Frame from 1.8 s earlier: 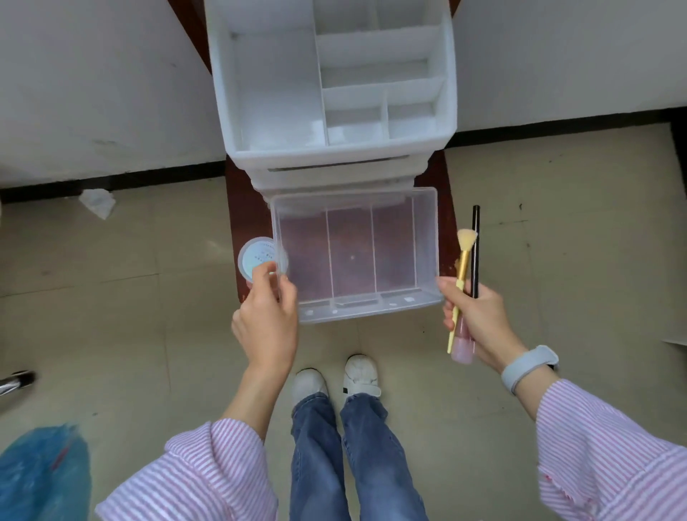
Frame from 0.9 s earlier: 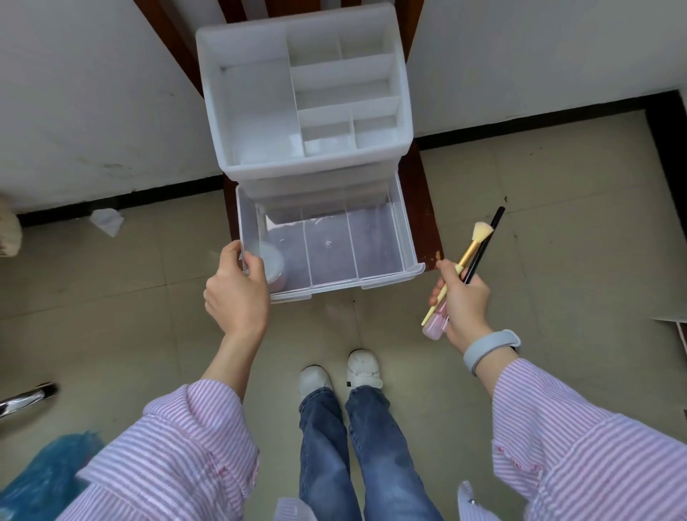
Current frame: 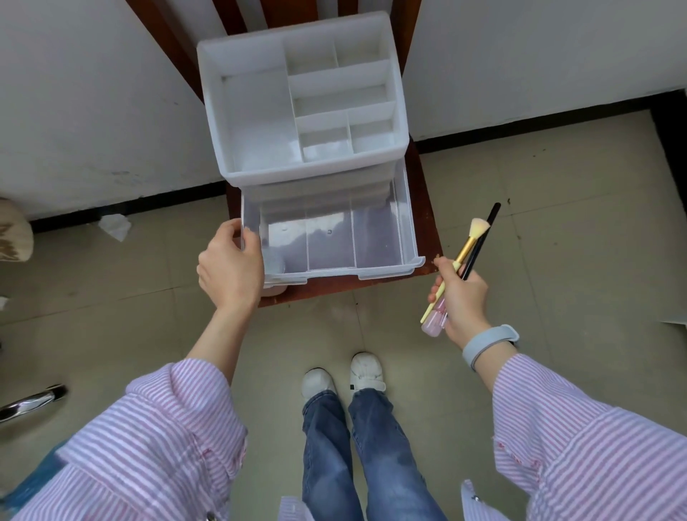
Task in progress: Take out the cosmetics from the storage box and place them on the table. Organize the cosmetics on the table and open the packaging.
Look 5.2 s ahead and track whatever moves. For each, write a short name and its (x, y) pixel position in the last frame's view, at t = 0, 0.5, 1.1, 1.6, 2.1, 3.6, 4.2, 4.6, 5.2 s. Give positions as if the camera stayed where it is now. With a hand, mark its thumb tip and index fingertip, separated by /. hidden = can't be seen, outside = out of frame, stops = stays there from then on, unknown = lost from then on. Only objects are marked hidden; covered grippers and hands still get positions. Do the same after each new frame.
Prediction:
clear plastic drawer: (328, 223) (336, 219) (338, 196) (328, 172) (331, 169) hidden hidden hidden hidden
round white powder jar: (273, 272) (273, 272) (273, 272) (273, 272) (258, 264) hidden hidden hidden hidden
yellow makeup brush: (459, 260) (449, 233) (438, 200) (413, 153) (321, 269) hidden hidden hidden hidden
black makeup pencil: (479, 245) (467, 216) (457, 185) (432, 140) (328, 254) hidden hidden hidden hidden
short pink lip gloss tube: (436, 317) (425, 299) (415, 264) (393, 214) (325, 320) hidden hidden hidden hidden
left hand: (240, 228)/(238, 217) (246, 227)/(248, 226) (280, 231)/(252, 201) (265, 176)/(233, 174) (273, 266)/(255, 266) unknown
right hand: (436, 260)/(442, 267) (430, 233)/(427, 241) (418, 196)/(411, 203) (391, 155)/(394, 153) (304, 273)/(304, 265) unknown

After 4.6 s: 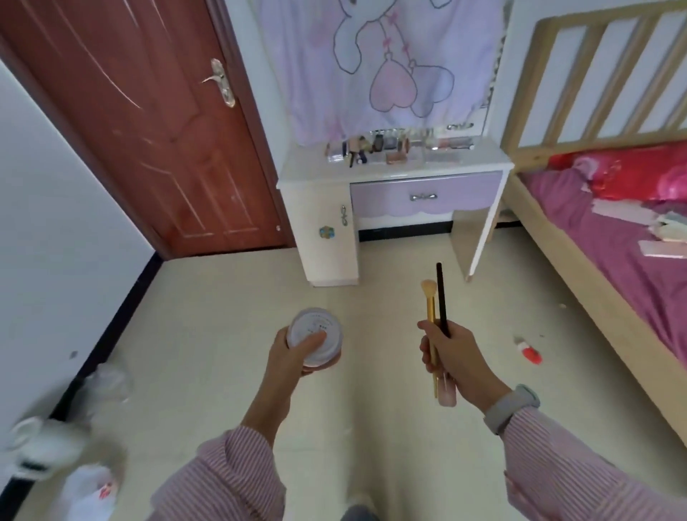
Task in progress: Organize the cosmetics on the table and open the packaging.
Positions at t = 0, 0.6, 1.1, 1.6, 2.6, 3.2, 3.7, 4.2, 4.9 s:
round white powder jar: (315, 336) (279, 173) (288, 158) (296, 147) (296, 144) (304, 160) stops
pink mirrored compact: hidden hidden (292, 170) (296, 162) (302, 149) stops
yellow makeup brush: (433, 322) (346, 182) (327, 162) (318, 156) stops
black makeup pencil: (442, 306) (322, 126) (312, 120) (305, 120) (307, 136) (308, 135) (293, 125) (301, 131) (300, 130)
short pink lip gloss tube: (447, 389) (351, 201) (327, 173) (314, 163) (309, 156) stops
left hand: (322, 335)/(316, 325) (284, 172)/(284, 171) (290, 153)/(286, 158) (299, 145)/(296, 146) (294, 149)/(297, 145) (297, 164)/(301, 162) (307, 168)/(295, 163) (309, 164)/(290, 161) (309, 165)/(289, 170)
right hand: (419, 327)/(417, 332) (335, 174)/(334, 179) (322, 156)/(319, 156) (314, 152)/(311, 152) (313, 160)/(318, 159) (322, 158)/(322, 157) (309, 152)/(307, 150) (316, 157)/(313, 160) (299, 152)/(291, 147)

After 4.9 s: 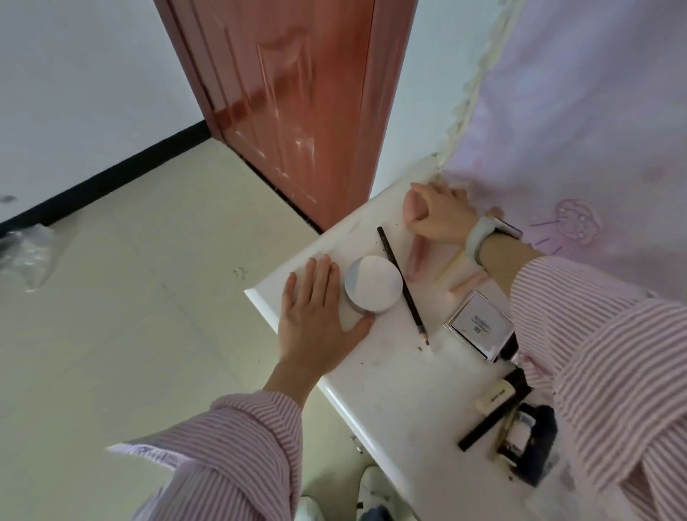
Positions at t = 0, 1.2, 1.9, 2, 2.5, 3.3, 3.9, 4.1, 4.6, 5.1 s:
pink mirrored compact: (416, 206) (331, 292) (349, 225) (371, 213) (433, 185) stops
short pink lip gloss tube: (418, 258) (418, 258) (418, 258) (418, 258) (418, 258) (422, 253) (417, 253) (418, 256) (423, 240) (426, 241)
left hand: (370, 312)/(328, 263) (311, 266)/(342, 274) (316, 208)/(346, 214) (337, 199)/(363, 197) (411, 206)/(400, 185) (361, 242)/(367, 229) (420, 259)/(407, 243) (417, 255)/(400, 252) (420, 237)/(405, 237) (426, 236)/(409, 233)
right hand: (412, 218)/(412, 184) (329, 315)/(306, 257) (382, 192)/(374, 197) (415, 174)/(411, 189) (471, 154)/(465, 156) (426, 251)/(417, 237) (429, 233)/(421, 266) (437, 234)/(425, 257) (451, 211)/(427, 220) (441, 230)/(442, 230)

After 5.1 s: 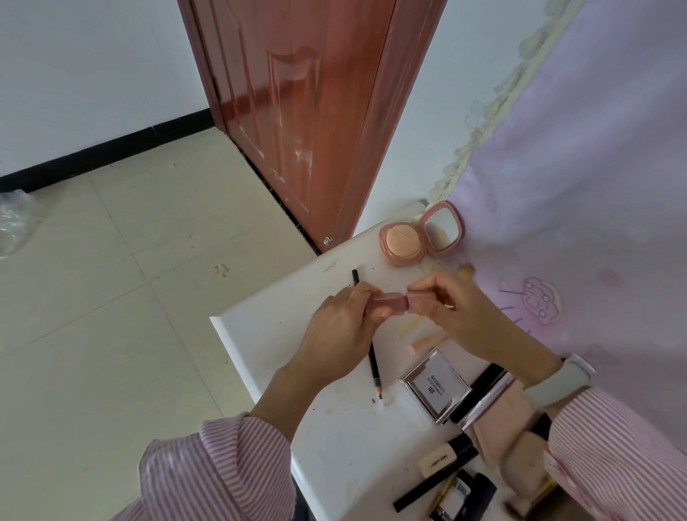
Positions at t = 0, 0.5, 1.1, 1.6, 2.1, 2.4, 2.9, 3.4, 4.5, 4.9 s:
black makeup pencil: (370, 346) (370, 346) (370, 346) (370, 346) (370, 346) (370, 346) (370, 346) (370, 346) (374, 327) (373, 316)
short pink lip gloss tube: (392, 304) (395, 302) (394, 312) (367, 264) (410, 274) (411, 274) (413, 275) (423, 269) stops
pink lip gloss applicator cap: hidden hidden hidden (466, 269) (434, 269) (433, 275) (438, 268) stops
left hand: (389, 305)/(378, 289) (390, 300)/(383, 292) (395, 308)/(401, 304) (374, 269)/(369, 269) (413, 273)/(407, 271) (415, 277)/(408, 271) (413, 281)/(410, 273) (421, 277)/(415, 269) (356, 341)/(340, 297) (344, 351)/(330, 301)
right hand: (408, 295)/(409, 296) (410, 307)/(402, 283) (430, 307)/(425, 290) (448, 275)/(452, 273) (423, 275)/(433, 268) (424, 282)/(432, 273) (438, 289)/(449, 272) (457, 302)/(452, 292) (372, 379)/(388, 365) (394, 336)/(398, 345)

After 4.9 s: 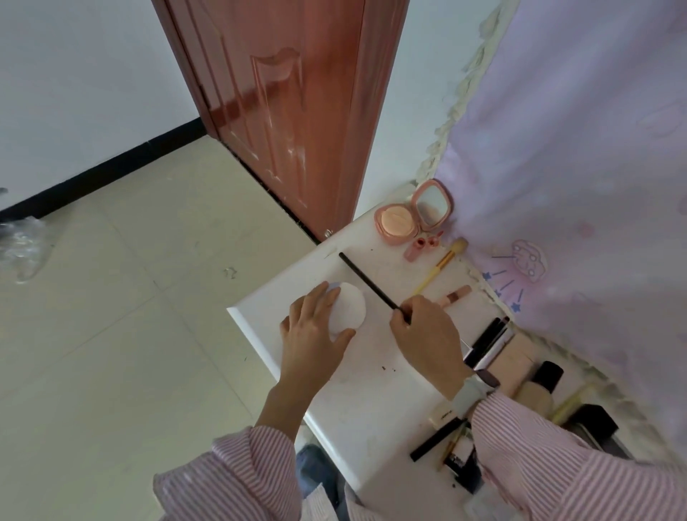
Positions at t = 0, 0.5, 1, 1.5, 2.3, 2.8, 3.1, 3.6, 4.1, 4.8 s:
round white powder jar: (342, 307) (342, 307) (342, 307) (342, 307) (342, 307) (342, 307) (342, 307) (342, 307) (342, 307) (326, 322)
black makeup pencil: (374, 288) (360, 328) (380, 351) (378, 308) (428, 292) (420, 296) (429, 296) (437, 283) stops
left hand: (351, 325)/(334, 282) (364, 335)/(359, 331) (394, 359)/(387, 352) (357, 327)/(379, 299) (389, 379)/(389, 348) (388, 376)/(386, 351) (387, 374)/(385, 348) (386, 375)/(385, 349) (354, 372)/(359, 369) (326, 331)/(313, 283)
right hand: (396, 308)/(400, 315) (399, 327)/(390, 330) (422, 347)/(420, 355) (416, 320)/(409, 317) (450, 261)/(456, 267) (436, 285)/(424, 279) (441, 282)/(432, 275) (462, 266)/(459, 261) (375, 304)/(368, 277) (322, 281)/(311, 325)

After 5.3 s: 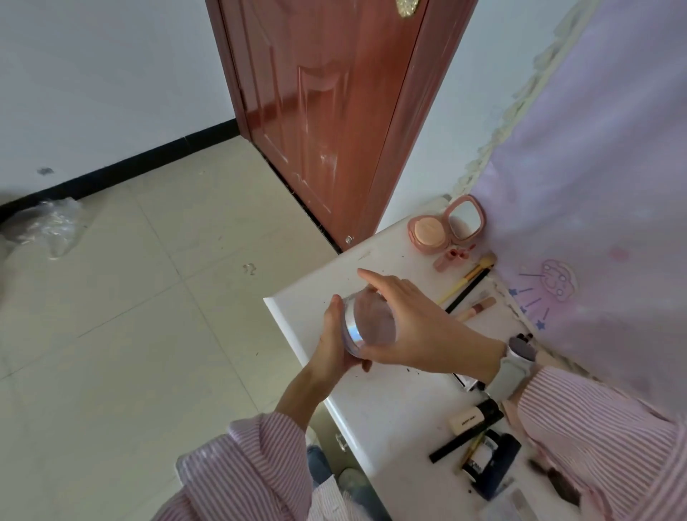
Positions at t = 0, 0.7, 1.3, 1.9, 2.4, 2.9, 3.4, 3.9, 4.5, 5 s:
round white powder jar: (367, 323) (373, 331) (364, 292) (388, 253) (393, 253) stops
slim peach lip gloss tube: (474, 309) (474, 309) (474, 309) (474, 309) (458, 321) (510, 302) (504, 368) (487, 377) (524, 354) (529, 354)
thin lip gloss wand: hidden hidden hidden hidden hidden hidden hidden hidden (451, 376) (383, 346)
left hand: (339, 291)/(393, 314) (355, 300)/(396, 326) (347, 269)/(366, 270) (387, 239)/(369, 224) (399, 245)/(369, 227) (388, 309)/(388, 291) (470, 376)/(452, 377) (447, 380)/(436, 386) (428, 380)/(428, 383) (406, 361)/(409, 362)
right hand: (356, 350)/(357, 268) (355, 330)/(374, 299) (398, 313)/(425, 287) (402, 317)/(426, 310) (484, 334)/(475, 315) (499, 312)/(507, 313) (502, 357)/(489, 368) (510, 368)/(497, 363) (508, 357)/(505, 368) (531, 364)/(528, 355)

